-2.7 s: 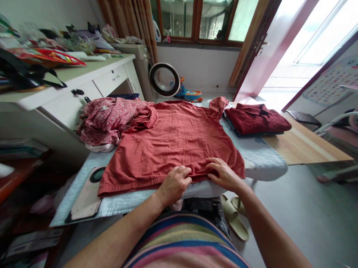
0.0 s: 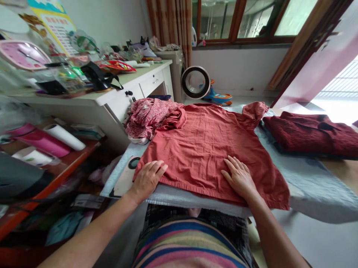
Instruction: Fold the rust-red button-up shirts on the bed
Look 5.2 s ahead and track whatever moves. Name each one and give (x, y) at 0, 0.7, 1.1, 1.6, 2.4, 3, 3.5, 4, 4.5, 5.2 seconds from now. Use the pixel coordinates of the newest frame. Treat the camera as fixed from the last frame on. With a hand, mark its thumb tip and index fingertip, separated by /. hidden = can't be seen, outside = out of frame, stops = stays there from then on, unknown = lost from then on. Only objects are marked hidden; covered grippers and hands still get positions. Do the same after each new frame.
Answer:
left hand: (157, 174)/(168, 168) (148, 177)/(151, 183) (164, 170)/(163, 173) (184, 168)/(184, 154) (184, 154)/(182, 143) (156, 146)/(151, 133) (172, 141)/(171, 129) (172, 149)/(172, 140) (172, 147)/(177, 137) (169, 146)/(173, 143)
right hand: (223, 170)/(223, 160) (223, 171)/(224, 160) (224, 170)/(224, 161) (196, 164)/(196, 152) (190, 144)/(188, 138) (186, 149)/(186, 140) (186, 141)/(182, 139) (189, 143)/(187, 137) (192, 145)/(188, 137) (195, 142)/(191, 135)

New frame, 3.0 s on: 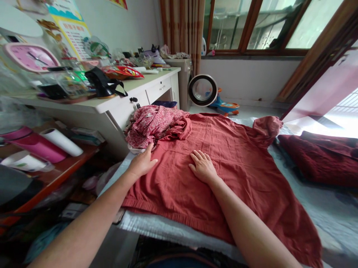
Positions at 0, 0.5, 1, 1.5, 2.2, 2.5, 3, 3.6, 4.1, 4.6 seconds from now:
rust-red button-up shirt: (211, 162) (215, 163) (219, 162) (219, 162) (220, 161) stops
left hand: (156, 159)/(153, 144) (174, 157)/(174, 143) (174, 166)/(175, 155) (174, 163)/(181, 152) (171, 161)/(176, 158) (177, 167)/(182, 158) (174, 166)/(175, 166) (182, 172)/(184, 165) (181, 157)/(181, 153) (178, 159)/(179, 159)
right hand: (189, 165)/(190, 154) (190, 158)/(186, 155) (193, 160)/(192, 152) (197, 163)/(192, 152) (200, 160)/(196, 150) (201, 157)/(196, 149) (196, 161)/(193, 156) (192, 162)/(196, 150) (196, 157)/(192, 152) (192, 160)/(193, 160)

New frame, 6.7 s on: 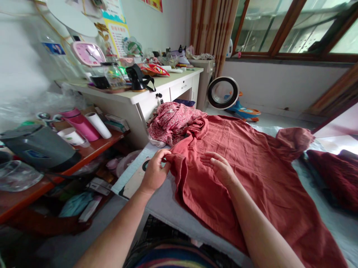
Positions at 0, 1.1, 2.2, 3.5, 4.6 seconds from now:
rust-red button-up shirt: (235, 164) (225, 165) (227, 164) (222, 166) (216, 162)
left hand: (171, 160)/(173, 156) (178, 153)/(178, 145) (188, 171)/(186, 156) (203, 167)/(202, 154) (268, 214)/(270, 196)
right hand: (211, 159)/(206, 155) (188, 175)/(186, 160) (199, 168)/(200, 157) (251, 184)/(258, 174) (310, 229)/(316, 220)

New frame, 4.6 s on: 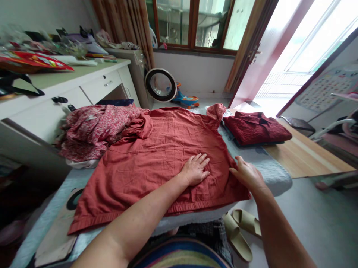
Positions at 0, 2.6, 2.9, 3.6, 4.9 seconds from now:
left hand: (210, 173)/(210, 160) (212, 163)/(214, 157) (201, 160)/(203, 156) (205, 159)/(207, 156) (215, 158)/(209, 145)
right hand: (231, 168)/(234, 160) (217, 165)/(216, 155) (215, 167)/(211, 155) (213, 173)/(202, 163) (217, 165)/(211, 163)

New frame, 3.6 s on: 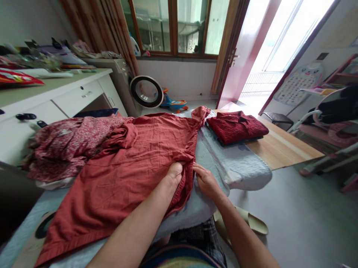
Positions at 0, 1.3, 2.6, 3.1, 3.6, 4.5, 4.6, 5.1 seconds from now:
rust-red button-up shirt: (144, 163) (145, 163) (147, 163) (154, 162) (154, 161) (151, 163) (151, 165) (151, 166)
left hand: (190, 162)/(192, 159) (196, 160)/(192, 148) (199, 173)/(198, 160) (176, 171)/(175, 159) (151, 190)/(152, 175) (147, 220)/(153, 217) (145, 224)/(153, 220) (139, 225)/(140, 227)
right hand: (198, 175)/(186, 167) (200, 167)/(195, 166) (210, 179)/(204, 172) (194, 168)/(195, 157) (180, 181)/(178, 168) (171, 211)/(169, 213) (172, 212)/(169, 215) (179, 201)/(175, 193)

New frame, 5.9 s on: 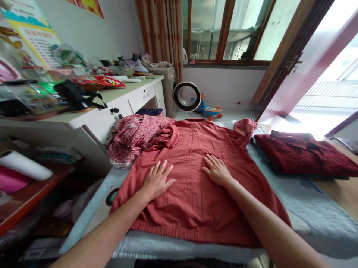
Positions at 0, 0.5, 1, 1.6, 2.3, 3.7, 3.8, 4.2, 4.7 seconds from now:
left hand: (173, 180)/(172, 166) (184, 156)/(188, 149) (189, 155)/(185, 151) (197, 134)/(190, 130) (196, 135)/(190, 131) unknown
right hand: (203, 168)/(204, 158) (192, 153)/(191, 145) (208, 143)/(213, 138) (208, 144)/(212, 139) (210, 132)/(213, 129) unknown

